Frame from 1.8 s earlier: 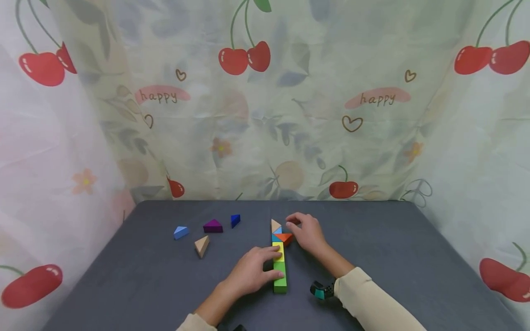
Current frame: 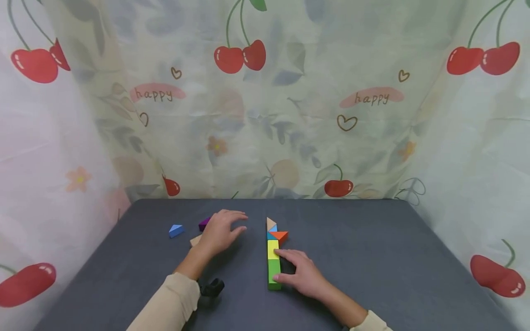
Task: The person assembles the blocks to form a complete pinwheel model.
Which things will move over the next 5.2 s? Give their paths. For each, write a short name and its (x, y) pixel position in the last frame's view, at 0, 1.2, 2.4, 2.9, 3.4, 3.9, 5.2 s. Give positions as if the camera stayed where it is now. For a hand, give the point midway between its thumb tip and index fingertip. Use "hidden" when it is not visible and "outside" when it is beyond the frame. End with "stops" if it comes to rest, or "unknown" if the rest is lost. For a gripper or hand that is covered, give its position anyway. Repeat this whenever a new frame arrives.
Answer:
left hand: (248, 222) (235, 213) (234, 213) (233, 215) (232, 216) (232, 216) (240, 217)

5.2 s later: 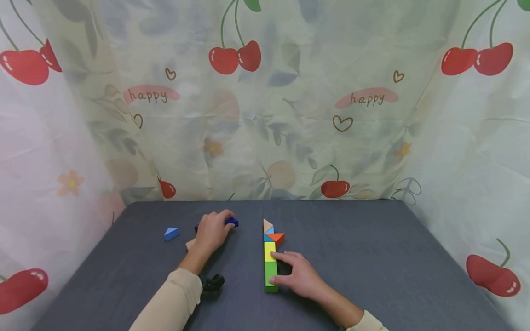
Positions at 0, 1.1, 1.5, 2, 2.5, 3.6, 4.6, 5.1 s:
dark blue triangular block: (232, 222) (246, 228) (251, 230) (255, 231) (255, 231) (258, 230) stops
left hand: (236, 218) (249, 224) (254, 227) (258, 227) (256, 229) (257, 224) stops

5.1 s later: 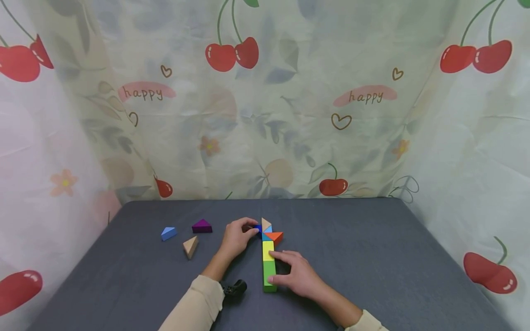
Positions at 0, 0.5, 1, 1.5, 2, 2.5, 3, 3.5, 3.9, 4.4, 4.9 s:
left hand: (258, 224) (258, 224) (258, 224) (257, 224) (251, 219) (246, 215) (235, 214) (224, 212) (217, 216) (215, 218) (213, 221)

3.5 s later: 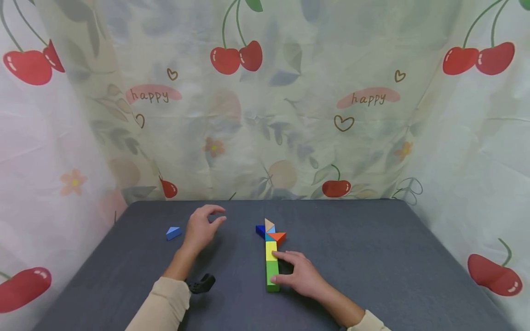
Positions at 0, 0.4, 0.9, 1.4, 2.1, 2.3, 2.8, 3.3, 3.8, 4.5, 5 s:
purple triangular block: (205, 225) (205, 225) (205, 225) (207, 224) (208, 225) (209, 225) (216, 218) (225, 212) (231, 210) (238, 213) (243, 222)
left hand: (227, 213) (221, 216) (219, 219) (217, 221) (214, 222) (214, 221) (222, 214) (231, 209) (237, 207) (243, 210) (246, 218)

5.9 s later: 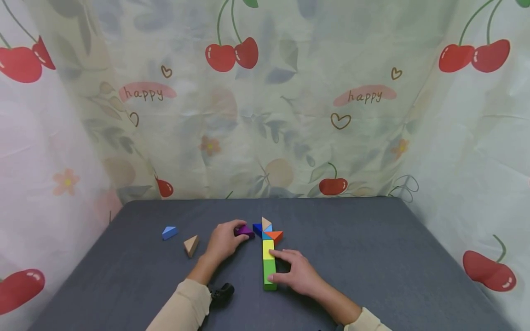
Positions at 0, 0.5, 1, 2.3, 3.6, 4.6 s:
left hand: (248, 227) (252, 226) (254, 226) (254, 227) (224, 214) (182, 216)

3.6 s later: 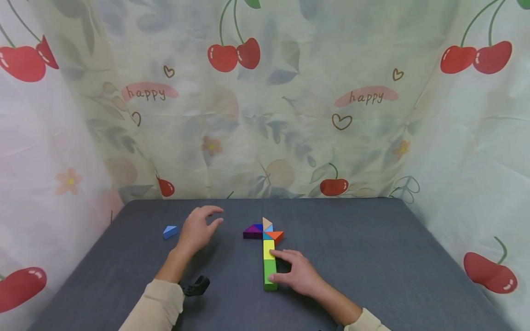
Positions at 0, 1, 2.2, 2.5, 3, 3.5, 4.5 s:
light blue triangular block: (171, 232) hidden (171, 231) (170, 231) (171, 232) (171, 232) (185, 210)
left hand: (225, 214) (183, 216) (174, 223) (176, 226) (177, 227) (178, 227) (193, 209)

